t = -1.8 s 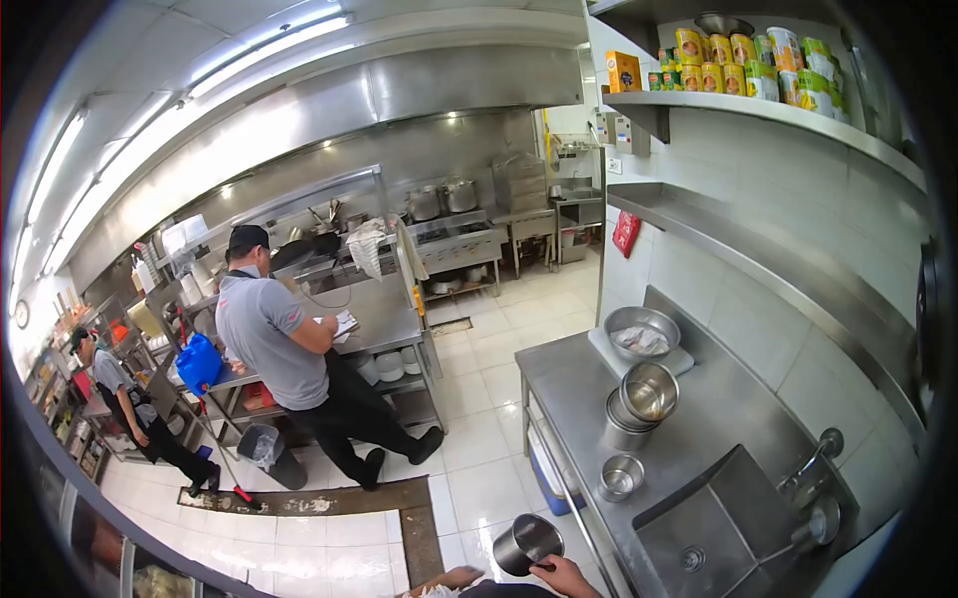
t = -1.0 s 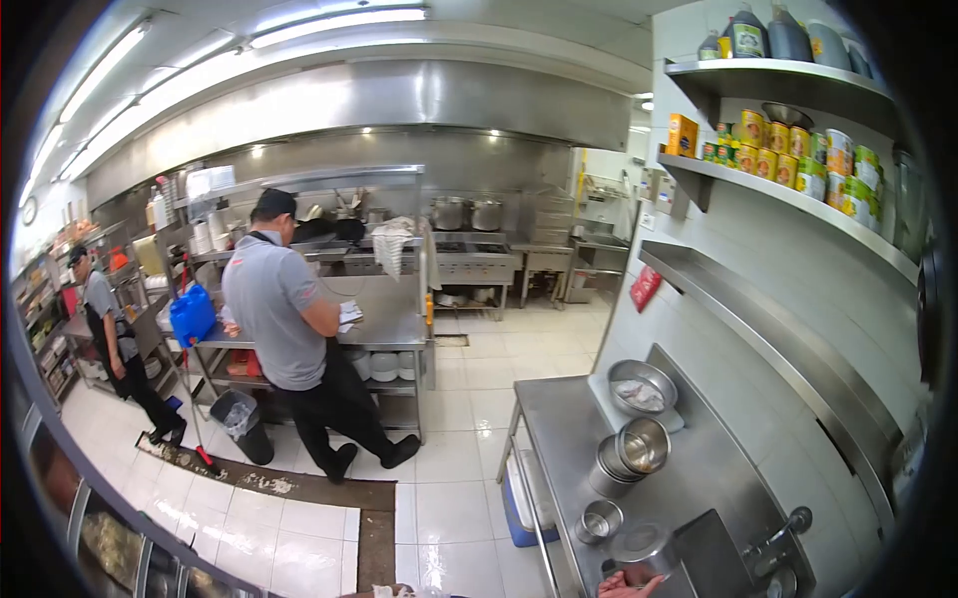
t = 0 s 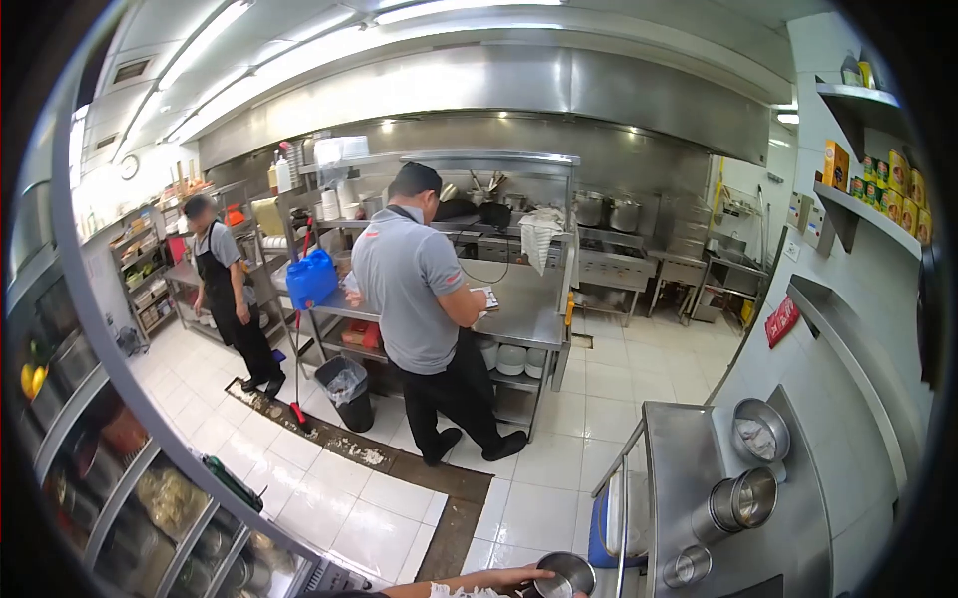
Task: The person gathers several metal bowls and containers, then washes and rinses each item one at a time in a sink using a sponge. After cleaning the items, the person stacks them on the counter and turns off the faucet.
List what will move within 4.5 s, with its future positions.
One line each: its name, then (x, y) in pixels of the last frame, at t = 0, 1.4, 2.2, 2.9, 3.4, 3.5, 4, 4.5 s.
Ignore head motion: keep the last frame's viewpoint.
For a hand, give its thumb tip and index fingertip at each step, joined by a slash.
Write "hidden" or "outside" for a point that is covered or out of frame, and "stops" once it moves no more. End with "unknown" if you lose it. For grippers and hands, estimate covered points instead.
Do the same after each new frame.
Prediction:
small steel container: hidden (585, 517) (687, 452) (695, 466) stops
steel container with brown residue: (750, 499) (750, 499) (756, 498) (757, 497) (779, 503) (788, 530) outside outside
tall steel container: (723, 508) (723, 508) (723, 508) (723, 508) (723, 508) (733, 505) (728, 509) (770, 541)

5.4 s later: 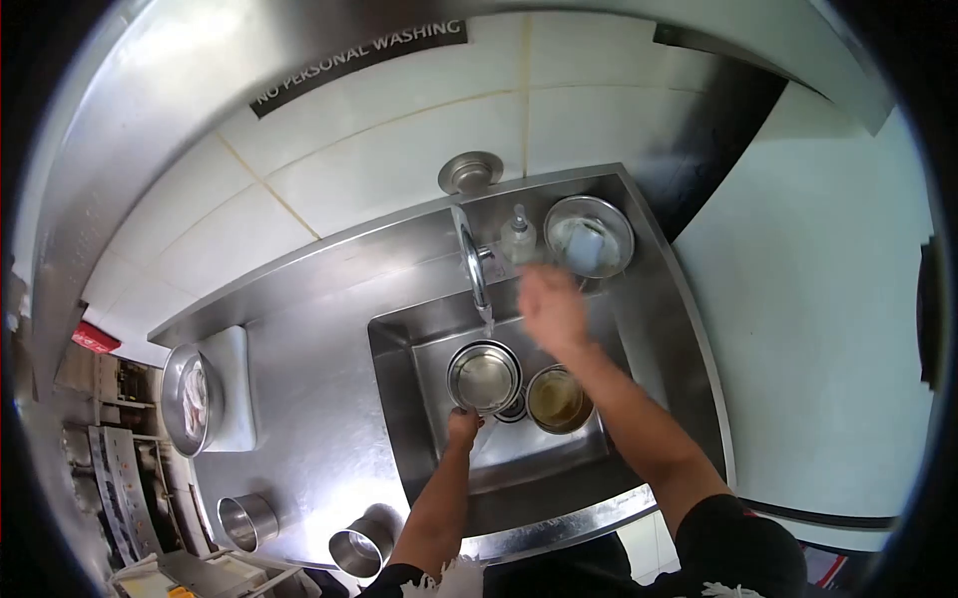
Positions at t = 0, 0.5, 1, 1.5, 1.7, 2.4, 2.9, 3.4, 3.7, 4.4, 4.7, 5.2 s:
tall steel container: (485, 377) (487, 372) (490, 376) (490, 379) (488, 378) (484, 381) (482, 386) (491, 394) (480, 379) (462, 354) (481, 380) (479, 397)
tall steel container: (493, 413) hidden hidden hidden hidden hidden hidden hidden hidden (548, 416) stops
light blue sponge: (587, 247) (568, 233) (561, 345) (541, 385) (543, 392) (510, 377) (492, 376) (499, 382) (488, 374) (505, 390) (488, 407) (460, 433)
left hand: (472, 403)/(468, 407) (501, 405)/(498, 403) (518, 415)/(505, 398) (464, 366)/(457, 356) (456, 363)/(454, 352) (456, 373)/(449, 363) (457, 383)/(446, 375) (472, 381)/(465, 374) (469, 375)/(463, 368) (454, 384)/(458, 381) (445, 382)/(439, 388) (441, 391)/(433, 396)
right hand: (527, 288)/(531, 266) (578, 243)/(582, 232) (559, 346)/(563, 322) (535, 392)/(541, 382) (535, 398)/(542, 389) (505, 381)/(511, 373) (487, 373)/(493, 371) (495, 374)/(499, 372) (487, 366)/(491, 363) (505, 396)/(513, 385) (448, 405)/(448, 379) (473, 443)/(458, 429)

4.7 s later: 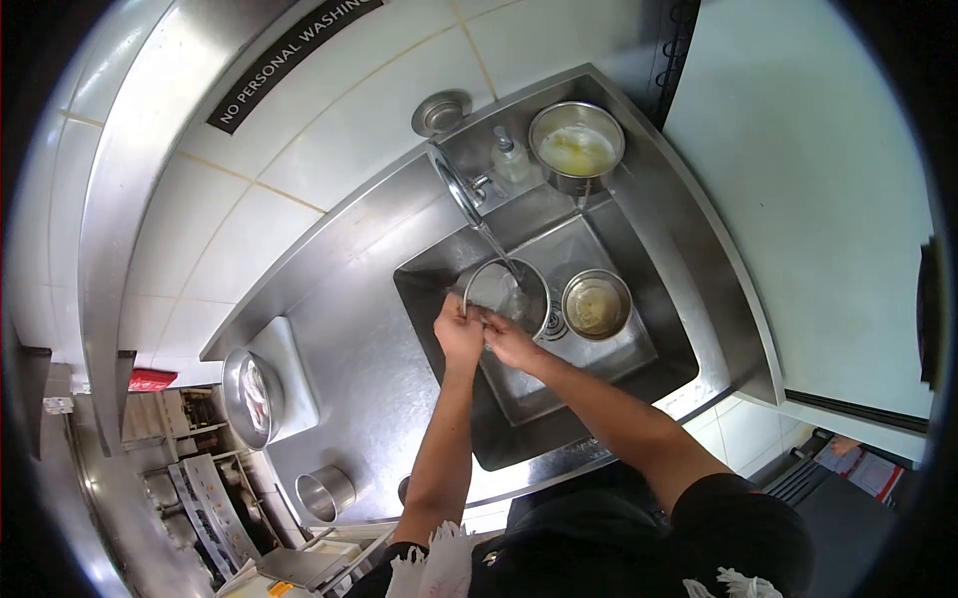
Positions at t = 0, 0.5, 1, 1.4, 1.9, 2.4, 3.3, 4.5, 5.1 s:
tall steel container: (501, 299) (507, 318) (510, 317) (518, 319) (531, 332) (520, 363) (514, 304) (542, 327) (531, 311)
light blue sponge: (518, 325) (498, 356) (493, 357) (507, 280) (536, 315) (547, 265) (572, 139) (545, 269) hidden
left hand: (469, 310)/(464, 316) (471, 320)/(464, 326) (474, 317)/(473, 297) (484, 324)/(490, 303) (491, 333)/(499, 304) (489, 340)/(498, 326) (510, 305)/(509, 290) (534, 347)/(538, 325) (513, 297)/(538, 298)
right hand: (479, 331)/(475, 307) (512, 364)/(496, 353) (503, 364)/(501, 349) (523, 298)/(517, 287) (527, 338)/(529, 332) (495, 363)/(496, 369) (568, 149)/(575, 145) (540, 279)/(532, 277) (529, 311)/(528, 284)

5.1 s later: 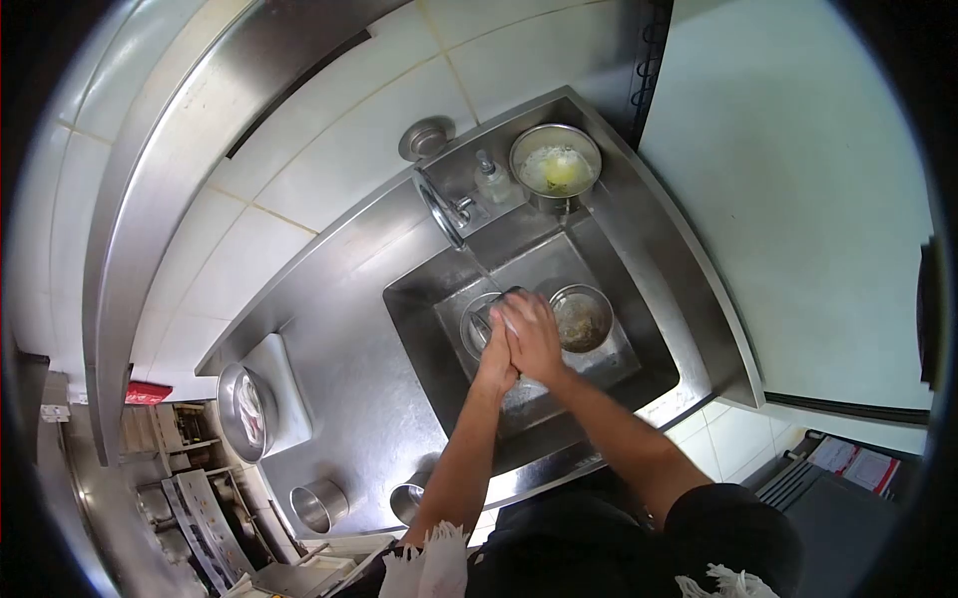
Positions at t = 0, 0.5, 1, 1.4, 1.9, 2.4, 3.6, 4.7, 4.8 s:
tall steel container: (513, 326) (514, 329) (509, 316) (507, 325) (505, 334) (511, 335) (524, 350) (479, 331) (475, 321)
light blue sponge: hidden hidden (514, 312) (512, 308) (510, 302) hidden (495, 297) (521, 330) (503, 316)
left hand: (495, 313)/(520, 314) (463, 336)/(486, 324) (496, 319)/(476, 310) (486, 320)/(468, 310) (476, 342)/(475, 343) (480, 348)/(474, 324) (502, 355)/(514, 350) (501, 344)/(513, 330) (501, 345)/(511, 330)
right hand: (510, 326)/(509, 301) (545, 325)/(531, 329) (494, 327)/(501, 322) (520, 366)/(512, 357) (522, 325)/(518, 316) (512, 336)/(514, 335) (496, 302)/(504, 293) (515, 342)/(528, 315) (506, 332)/(510, 302)

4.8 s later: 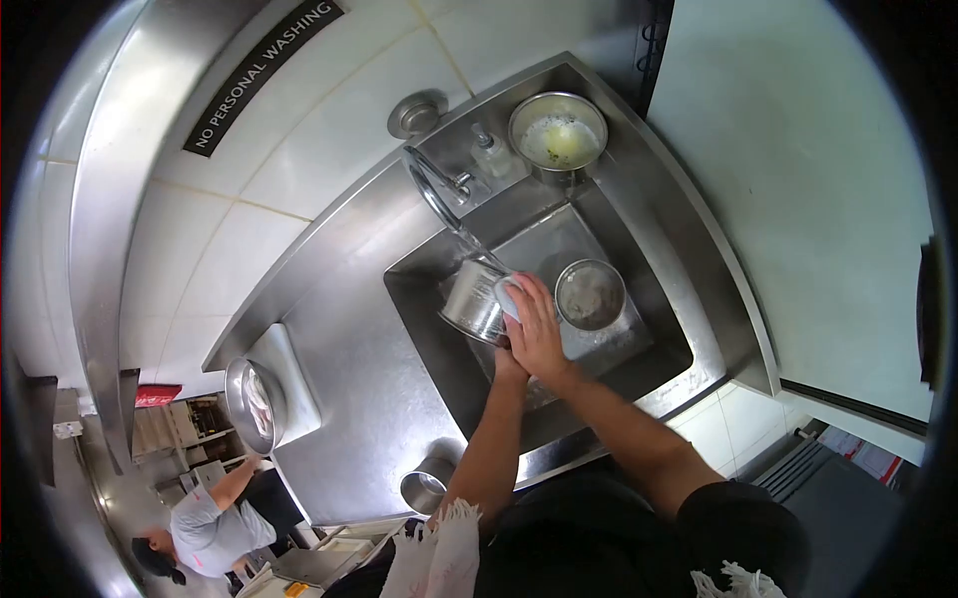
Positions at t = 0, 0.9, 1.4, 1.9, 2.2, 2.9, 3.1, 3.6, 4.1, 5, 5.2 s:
tall steel container: (479, 302) (481, 313) (488, 315) (492, 247) (481, 268) (495, 290) (506, 275) (520, 299) (485, 277) (469, 261) (477, 262)
light blue sponge: (507, 298) (522, 298) (532, 303) (540, 125) (533, 140) (551, 146) stops
left hand: (508, 327)/(517, 310) (490, 330)/(500, 328) (487, 330)/(496, 325) (502, 276)/(505, 278) (481, 284)/(497, 282) (492, 296)/(517, 301) (485, 287)/(509, 288) (495, 259)/(501, 268) (447, 271)/(458, 235) (431, 280)/(430, 266) (463, 290)/(470, 279)
right hand: (511, 316)/(513, 285) (520, 305)/(517, 287) (530, 313)/(527, 299) (536, 137)/(536, 116) (517, 142)/(516, 121) (490, 238)/(491, 259) (507, 226)/(502, 242) (528, 299)/(542, 299) (484, 247)/(489, 239) (489, 277)/(495, 285) (512, 286)/(512, 263)

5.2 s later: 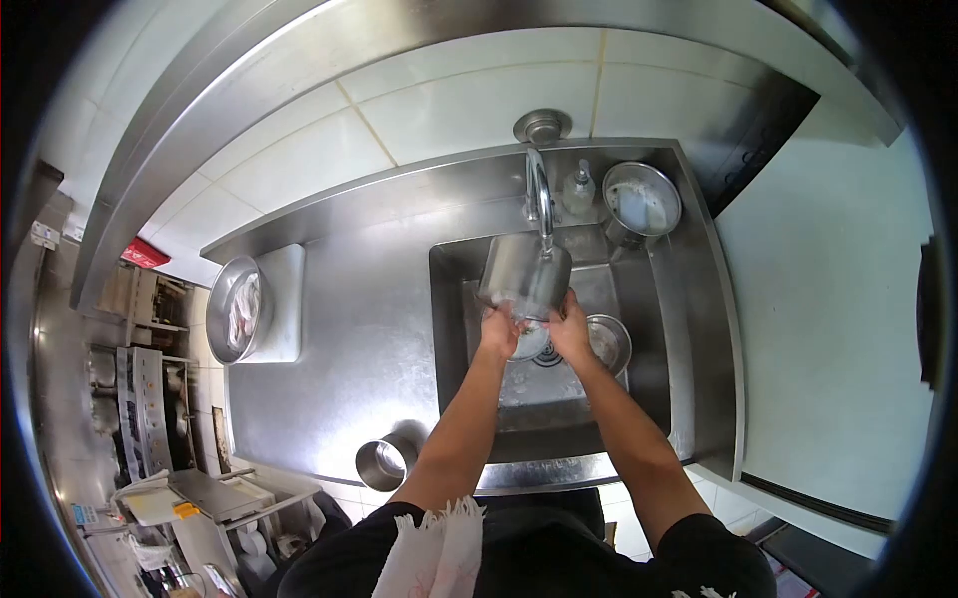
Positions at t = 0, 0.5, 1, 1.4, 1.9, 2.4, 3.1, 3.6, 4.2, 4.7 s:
tall steel container: (525, 275) (550, 348) (520, 362) (420, 368) (399, 355) stops
tall steel container: (528, 336) (528, 336) (528, 336) (528, 336) (528, 336) (522, 319) (559, 342) (540, 312) (548, 342) (552, 341)
light blue sponge: (632, 208) (632, 208) (628, 202) (618, 196) (659, 210) (567, 372) (544, 322) (556, 349) (562, 323) hidden
left hand: (504, 293)/(511, 287) (505, 333)/(517, 330) (487, 385)/(490, 386) (399, 394)/(409, 398) (422, 403)/(435, 420) (533, 357)/(526, 356) (536, 367)/(538, 365) (517, 318)/(535, 319) (518, 333)/(524, 335) (487, 327)/(515, 326)
right hand: (550, 307)/(556, 289) (584, 353)/(592, 323) (630, 212)/(637, 198) (629, 198)/(631, 183) (655, 217)/(667, 198) (568, 363)/(570, 358) (552, 326)/(550, 315) (543, 356)/(549, 340) (563, 324)/(558, 320) (578, 335)/(568, 330)

